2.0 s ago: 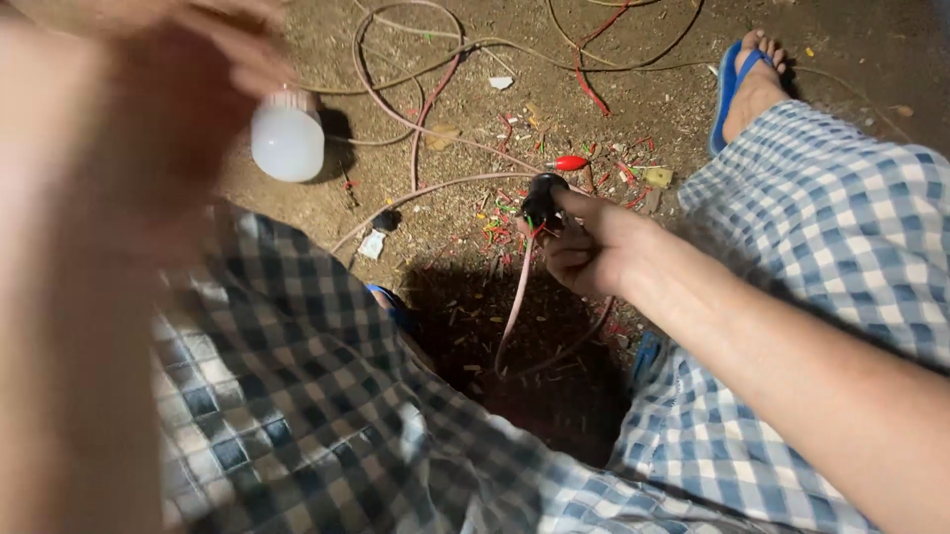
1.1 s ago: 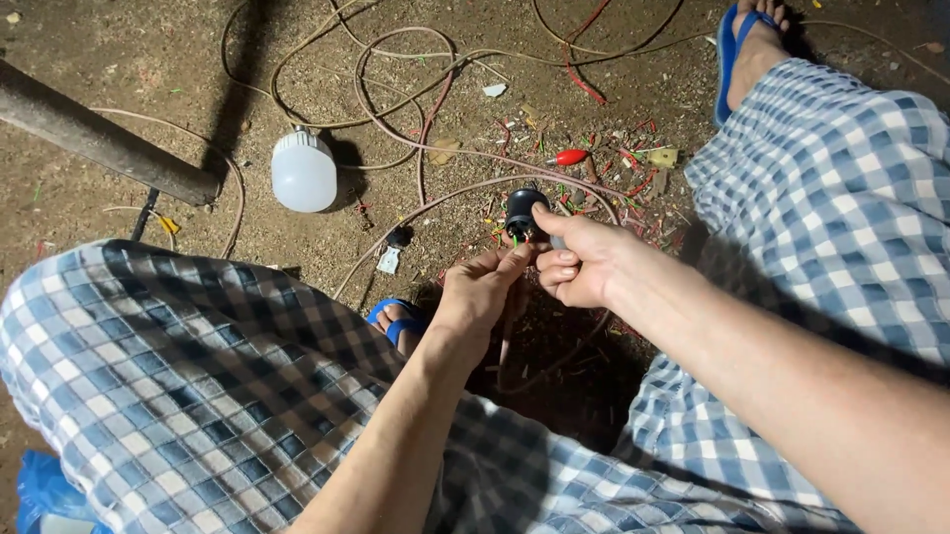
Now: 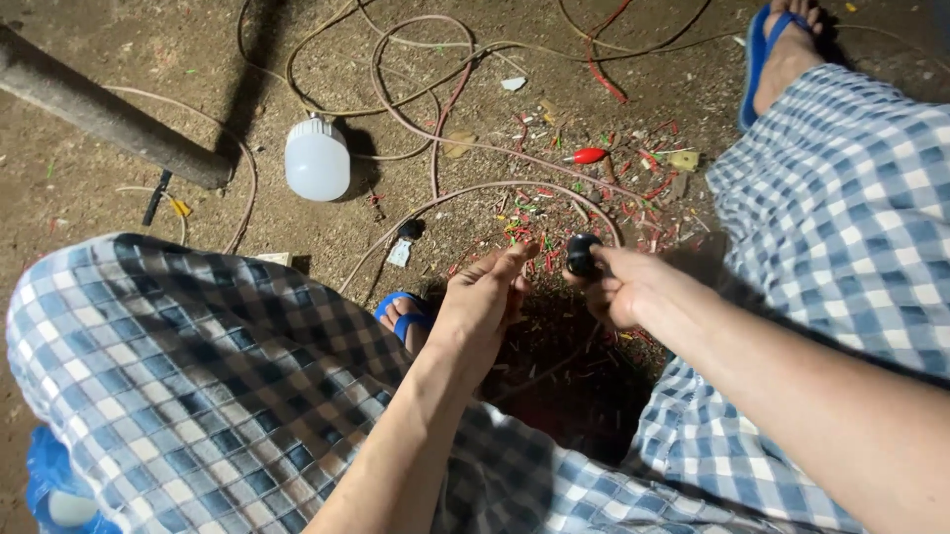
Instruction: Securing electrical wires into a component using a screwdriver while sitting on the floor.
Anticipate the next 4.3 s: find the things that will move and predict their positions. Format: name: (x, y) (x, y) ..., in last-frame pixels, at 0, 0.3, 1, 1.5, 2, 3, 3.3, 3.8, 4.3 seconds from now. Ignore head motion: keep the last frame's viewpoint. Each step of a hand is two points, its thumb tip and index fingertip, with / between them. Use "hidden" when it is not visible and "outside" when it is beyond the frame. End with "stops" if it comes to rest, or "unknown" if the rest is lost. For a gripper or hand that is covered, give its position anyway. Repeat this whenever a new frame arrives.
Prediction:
black bulb holder body: (582, 255) (577, 267) hidden hidden hidden (560, 282) stops
black bulb holder cap: (411, 228) (411, 228) (411, 228) (411, 228) (411, 228) (411, 228) (411, 228) (411, 228) (428, 208)
clear tester screwdriver: hidden hidden (541, 257) (556, 238) (562, 246) (543, 286) (538, 285) (588, 275) (575, 277)
pink electrical cable: (522, 279) (516, 324) (546, 346) (586, 353) (608, 368) (641, 378) (630, 381) (621, 390) (606, 384)
left hand: (519, 249)/(532, 253) (512, 261)/(520, 257) (515, 235)/(505, 240) (514, 237)/(516, 237) (499, 229)/(503, 226) (505, 319)/(506, 307) (499, 312)/(497, 310) (418, 243)/(417, 229) (418, 219)/(412, 226)
right hand: (599, 248)/(588, 270) (591, 256)/(586, 275) (509, 252)/(516, 267) (528, 241)/(536, 271) (540, 258)/(550, 286) (530, 310)/(550, 326) (525, 307)/(540, 326) (568, 284)/(568, 304) (558, 286)/(557, 306)

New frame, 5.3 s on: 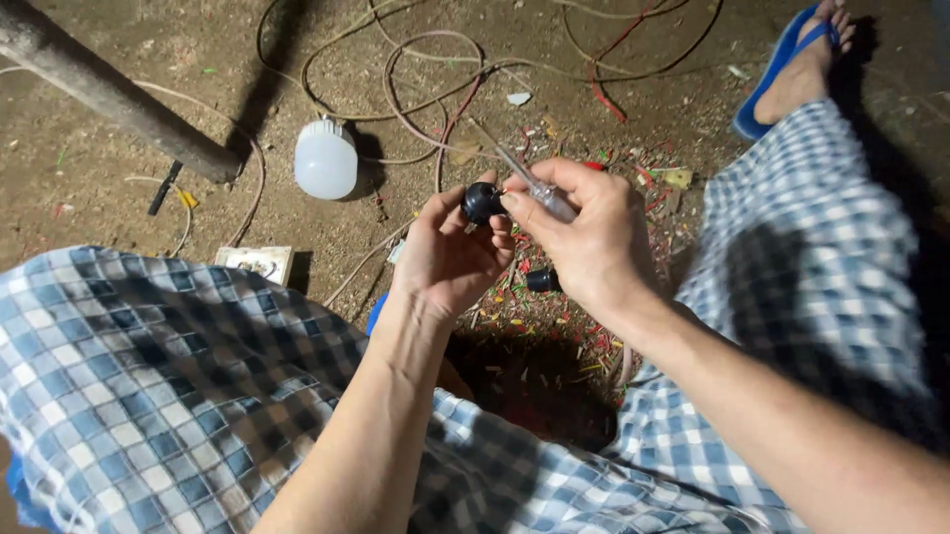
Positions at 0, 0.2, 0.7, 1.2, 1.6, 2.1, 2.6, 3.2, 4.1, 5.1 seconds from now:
black bulb holder cap: (481, 202) (470, 208) (451, 207) (469, 202) (473, 215) (477, 219) (481, 219) (491, 225) (495, 233) (494, 279)
clear tester screwdriver: (531, 182) (532, 179) (519, 190) (528, 196) (537, 190) (524, 196) (526, 198) (524, 203) (542, 209) (534, 230)
pink electrical cable: (626, 360) (631, 361) (619, 359) (636, 359) (632, 356) (640, 367) (645, 358) (609, 332) (574, 329) (523, 330)
left hand: (457, 190)/(490, 183) (452, 195)/(486, 182) (456, 189)/(492, 182) (469, 186)/(481, 178) (458, 195)/(482, 211) (462, 199)/(489, 221) (470, 201)/(485, 220) (483, 210)/(491, 224) (479, 207)/(491, 205) (489, 221)/(482, 227)
right hand: (512, 199)/(508, 193) (511, 195)/(504, 189) (512, 198)/(499, 191) (522, 210)/(517, 215) (530, 209)/(526, 208) (520, 205)/(512, 216) (526, 214)/(521, 218) (532, 235)/(527, 227) (534, 242)/(522, 215) (515, 246)/(508, 243)

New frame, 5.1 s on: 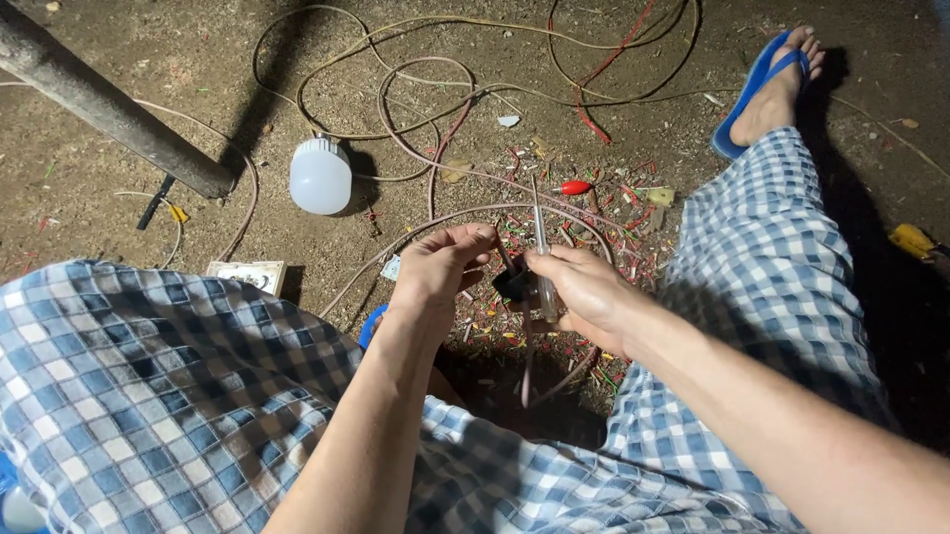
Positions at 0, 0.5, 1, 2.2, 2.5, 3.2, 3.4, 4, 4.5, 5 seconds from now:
black bulb holder cap: (515, 283) (533, 300) (540, 297) (548, 309) (548, 312) (552, 297) (547, 298) (533, 317) stops
clear tester screwdriver: (540, 240) (524, 237) (537, 226) (524, 237) (525, 242) (546, 219) (558, 224) (548, 218) stops
pink electrical cable: (527, 338) (545, 346) (562, 343) (578, 353) (581, 358) (570, 342) (565, 343) (534, 291) stops
left hand: (495, 231)/(488, 236) (502, 233)/(496, 243) (499, 235)/(499, 247) (502, 253)/(496, 262) (505, 252)/(492, 270) (517, 236)/(521, 237) (514, 240)/(517, 242) (531, 254)/(528, 255) (529, 252)/(524, 259) (526, 249)/(533, 260)
right hand: (522, 255)/(514, 253) (507, 245)/(512, 267) (511, 242)/(517, 262) (506, 259)/(523, 273) (507, 264)/(525, 279) (516, 237)/(523, 248) (520, 238)/(528, 246) (521, 242)/(535, 244) (532, 242)/(538, 245) (531, 238)/(537, 248)

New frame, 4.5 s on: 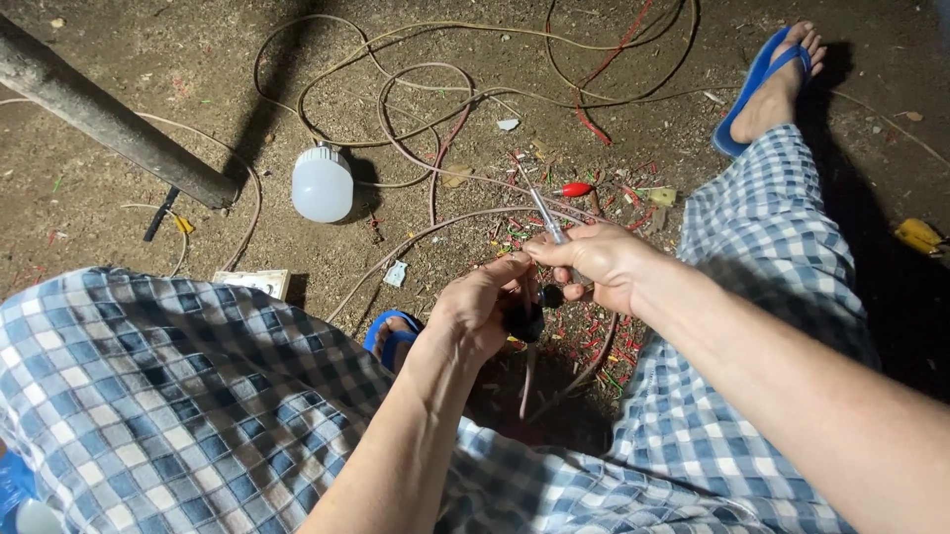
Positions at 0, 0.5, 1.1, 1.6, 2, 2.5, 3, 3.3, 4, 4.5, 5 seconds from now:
black bulb holder cap: (524, 320) (530, 325) (516, 330) (517, 344) (519, 352) (528, 363) (522, 371) (527, 373) (505, 361) (576, 359) (596, 359)
clear tester screwdriver: (552, 224) (552, 219) (542, 234) (562, 218) (542, 236) (550, 238) (544, 224) (537, 214) (570, 268) (551, 246) (567, 238)
pink electrical cable: (527, 294) (532, 300) (519, 303) (511, 308) (519, 313) (525, 313) (519, 311) (518, 313) (509, 309) (584, 350) (602, 340)
left hand: (527, 256)/(523, 262) (524, 253)/(532, 264) (523, 271)/(507, 271) (517, 269)/(511, 261) (509, 252)/(503, 253) (517, 259)/(518, 268) (516, 259)/(522, 268) (510, 251)/(521, 261) (516, 246)/(506, 241) (497, 236)/(498, 244) (510, 251)/(507, 253)
right hand: (529, 246)/(536, 249) (528, 242)/(535, 252) (541, 261)/(548, 268) (549, 227)/(549, 237) (526, 250)/(523, 253) (526, 243)/(523, 255) (535, 246)/(521, 254) (516, 236)/(514, 244) (538, 268)/(532, 262) (531, 251)/(527, 252) (542, 248)/(547, 267)

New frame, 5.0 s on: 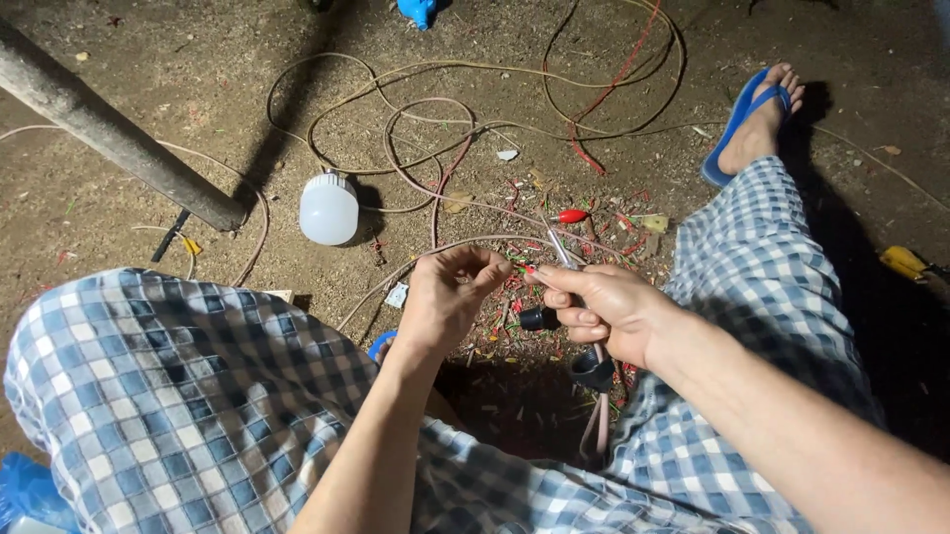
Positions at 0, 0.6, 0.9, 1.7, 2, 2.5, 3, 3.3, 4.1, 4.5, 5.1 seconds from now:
black bulb holder cap: (592, 371) (590, 393) (584, 408) (605, 415) (612, 412) (612, 418) (613, 416) (615, 420) (621, 398) (620, 393) (614, 392)
clear tester screwdriver: (564, 255) (536, 293) (530, 308) (553, 300) (553, 302) (545, 307) (538, 310) (541, 316) (539, 300) stops
pink electrical cable: (598, 353) (609, 430) (602, 440) (594, 394) (600, 396) (603, 399) (601, 399) (599, 403) (602, 380) (600, 411) (610, 423)
left hand: (510, 267)/(507, 269) (489, 317)/(481, 329) (486, 328)/(474, 342) (513, 323)/(513, 322) (506, 324)/(508, 340) (493, 302)/(486, 303) (500, 319)/(498, 318) (501, 320)/(504, 326) (513, 322)/(515, 313) (505, 318)/(501, 320) (484, 308)/(471, 323)
right hand: (541, 264)/(546, 283) (513, 311)/(517, 317) (509, 328)/(515, 336) (535, 320)/(541, 333) (533, 320)/(536, 328) (528, 327)/(531, 341) (520, 326)/(527, 343) (522, 326)/(528, 343) (525, 323)/(533, 334) (519, 320)/(526, 334) (516, 329)/(525, 335)

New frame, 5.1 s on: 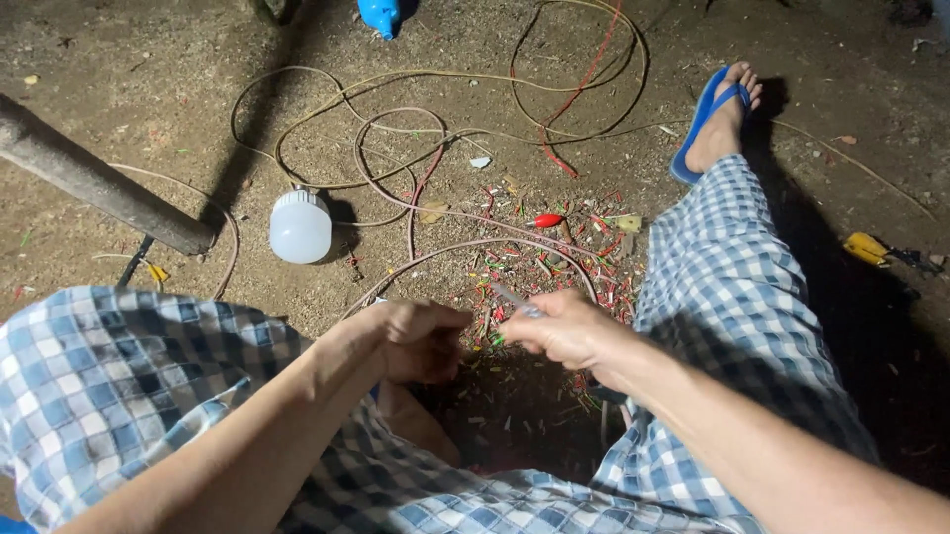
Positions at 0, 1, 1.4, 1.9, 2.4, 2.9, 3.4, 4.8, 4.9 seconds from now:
pink electrical cable: (604, 420) (615, 427) (616, 422) (621, 424) (620, 432) (616, 435) (607, 436) (603, 426) (606, 425)
left hand: (473, 313)/(461, 329) (483, 338)/(476, 342) (476, 325)/(469, 333) (466, 306)/(461, 318) (492, 326)/(495, 315) (488, 322)/(492, 321) (488, 319)/(484, 323) (480, 324)/(475, 339) (478, 328)/(473, 343)

